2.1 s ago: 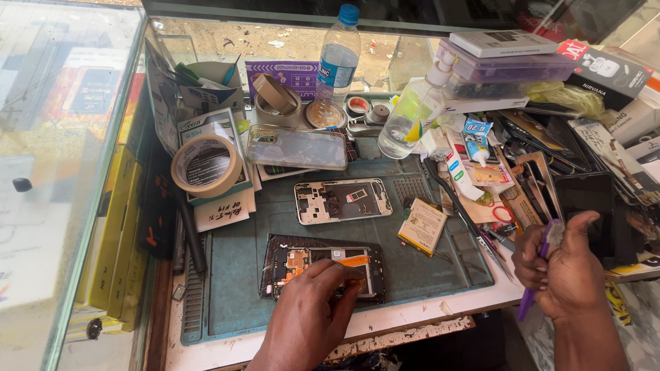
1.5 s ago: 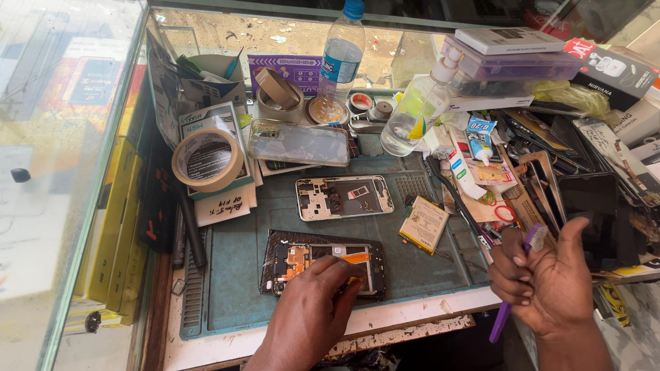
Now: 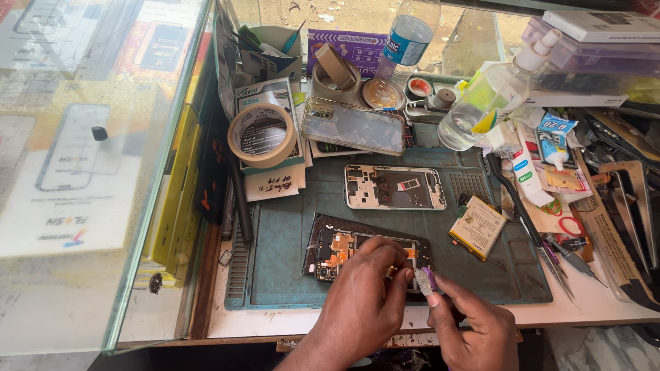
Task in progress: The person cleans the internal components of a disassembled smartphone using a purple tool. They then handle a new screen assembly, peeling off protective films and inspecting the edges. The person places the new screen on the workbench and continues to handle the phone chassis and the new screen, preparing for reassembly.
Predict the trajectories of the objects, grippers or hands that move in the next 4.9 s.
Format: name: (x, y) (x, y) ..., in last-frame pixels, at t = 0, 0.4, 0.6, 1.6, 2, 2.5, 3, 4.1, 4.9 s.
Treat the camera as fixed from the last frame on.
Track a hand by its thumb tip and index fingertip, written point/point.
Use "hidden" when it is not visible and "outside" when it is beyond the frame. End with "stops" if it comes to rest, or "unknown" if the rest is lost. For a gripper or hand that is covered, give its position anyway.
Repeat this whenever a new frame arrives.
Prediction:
purple toothbrush: (437, 305) (436, 306) (448, 310) (369, 210) (375, 205) (377, 209) (384, 202) (406, 188) (541, 235)
left hand: (406, 272)/(403, 273) (407, 271)/(405, 272) (406, 279)/(403, 280) (424, 314)/(420, 302) (423, 311)/(417, 299) (425, 313)/(418, 302) (426, 314)/(417, 303) (427, 311)/(419, 296) (346, 276)/(343, 218)
right hand: (433, 298)/(433, 272) (427, 295)/(432, 267) (439, 277)/(446, 253) (379, 253)/(353, 250) (375, 247)/(350, 246) (378, 247)/(353, 245) (381, 246)/(350, 243) (400, 214)/(373, 214) (472, 230)/(473, 209)

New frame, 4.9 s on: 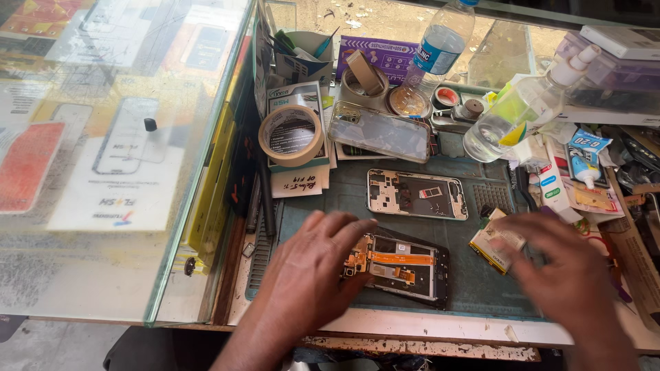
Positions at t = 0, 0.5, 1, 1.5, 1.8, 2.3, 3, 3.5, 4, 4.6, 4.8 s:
opened smartphone with new screen: (389, 264) (378, 263) (373, 262) (373, 263) (374, 263) (372, 265) (375, 264) (380, 260) stops
phone battery with yellow edge: (497, 245) (497, 245) (497, 245) (497, 245) (497, 245) (497, 245) (497, 245) (497, 245) (493, 246) (514, 239) (507, 251)
left hand: (368, 281)/(368, 223) (344, 295)/(344, 225) (341, 294)/(342, 228) (342, 295)/(341, 228) (342, 293)/(341, 230) (341, 295)/(342, 229) (341, 295)/(341, 231) (346, 296)/(347, 225) stops
right hand: (498, 245)/(500, 223) (385, 282)/(379, 265) (384, 283)/(368, 264) (382, 280)/(368, 263) (382, 282)/(367, 262) (375, 283)/(366, 267) (381, 290)/(365, 266) (385, 298)/(372, 271) (496, 251)/(472, 229) (524, 266)/(499, 215) (499, 285)/(494, 223)

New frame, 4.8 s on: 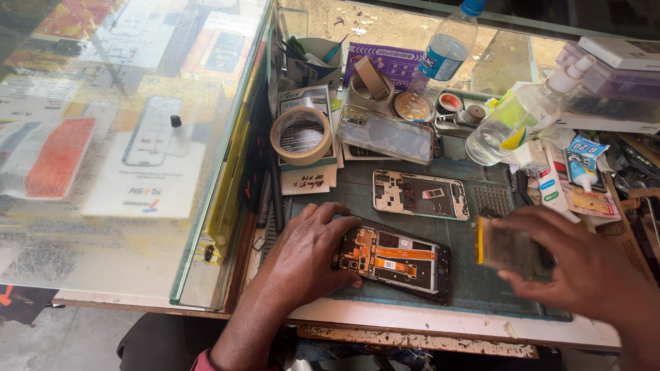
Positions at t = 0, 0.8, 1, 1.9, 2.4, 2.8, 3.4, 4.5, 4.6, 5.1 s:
phone battery with yellow edge: (509, 247) (474, 253) (464, 256) (408, 261) (402, 259) (401, 260) (401, 260) (397, 265) stops
right hand: (501, 281)/(496, 221) (471, 281)/(476, 232) (463, 289)/(462, 242) (414, 293)/(408, 260) (403, 291)/(398, 255) (405, 289)/(399, 258) (414, 278)/(410, 243) (381, 249)/(374, 236) (381, 246)/(374, 235) (395, 249)/(372, 237)

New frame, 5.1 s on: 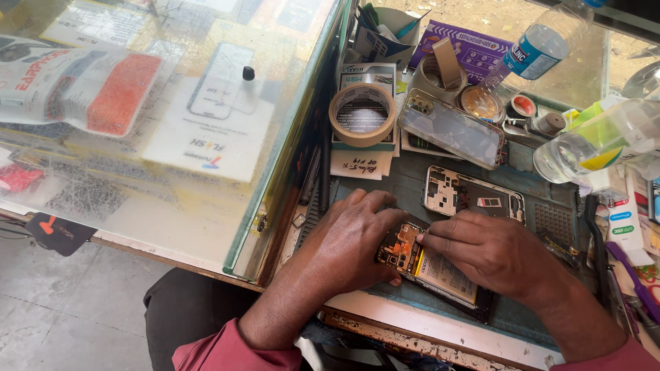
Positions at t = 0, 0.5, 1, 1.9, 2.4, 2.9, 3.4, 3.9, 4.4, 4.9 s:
opened smartphone with new screen: (429, 264) (427, 264) (432, 265) (428, 263) (429, 264) (430, 267) (429, 269) (428, 268) (434, 269) (466, 264)
phone battery with yellow edge: (447, 273) (443, 273) (448, 274) (447, 272) (449, 273) (448, 274) (447, 274) (446, 273) (456, 274) (490, 276)
left hand: (394, 285)/(401, 216) (390, 288)/(403, 215) (395, 285)/(404, 215) (386, 284)/(404, 216) (387, 283)/(407, 214) (384, 283)/(414, 222) (379, 302)/(412, 234) (378, 303)/(413, 236) (393, 300)/(419, 232) (463, 295)/(440, 169)
right hand: (445, 255)/(424, 238) (446, 256)/(423, 241) (445, 256)/(423, 239) (430, 301)/(426, 241) (434, 306)/(433, 236) (436, 307)/(438, 239) (438, 312)/(429, 233) (437, 309)/(428, 230) (445, 311)/(432, 227) (464, 318)/(453, 226)

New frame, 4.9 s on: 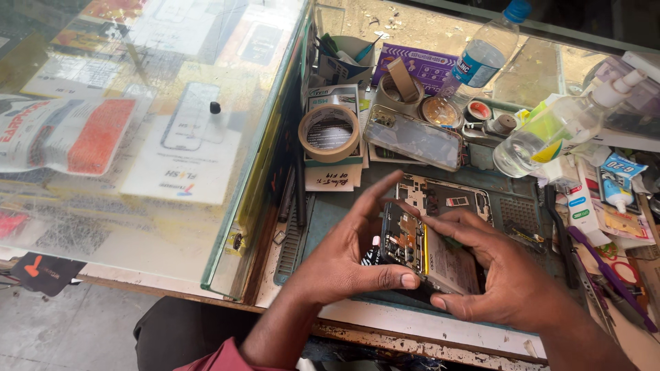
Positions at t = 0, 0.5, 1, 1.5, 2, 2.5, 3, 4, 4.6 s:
opened smartphone with new screen: (428, 256) (416, 256) (409, 240) (432, 252) (434, 252) stops
phone battery with yellow edge: (450, 264) (435, 263) hidden hidden hidden hidden hidden hidden hidden
left hand: (420, 282)/(395, 172) (408, 259)/(408, 224) (427, 235)/(415, 201) (454, 241)/(438, 209) (467, 245)/(446, 216) (469, 249)/(447, 217) stops
right hand: (434, 307)/(417, 223) (432, 305)/(402, 233) (426, 290)/(414, 229) (457, 271)/(452, 252) (464, 278)/(460, 261) (469, 281)/(464, 262) (469, 284)/(465, 265) stops

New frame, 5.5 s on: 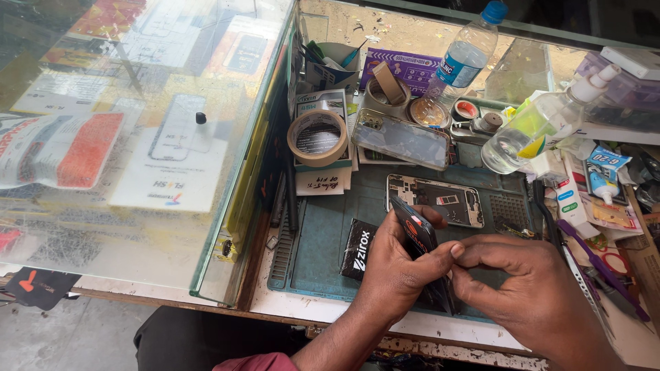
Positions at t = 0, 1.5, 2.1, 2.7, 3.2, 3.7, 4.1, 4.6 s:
opened smartphone with new screen: (423, 254) (423, 254) (419, 247) (435, 235) (432, 244) (408, 255) stops
left hand: (456, 250)/(434, 218) (456, 249)/(435, 220) (428, 217)/(420, 202) (397, 203)/(421, 194) (440, 239)/(422, 219) (386, 257)/(407, 222) (385, 263)/(403, 229) (403, 257)/(405, 231)
right hand: (456, 281)/(454, 267) (455, 282)/(452, 268) (438, 277)/(439, 245) (460, 250)/(446, 234) (450, 271)/(454, 240) (422, 301)/(424, 267) (422, 306)/(425, 270) (424, 306)/(427, 272)

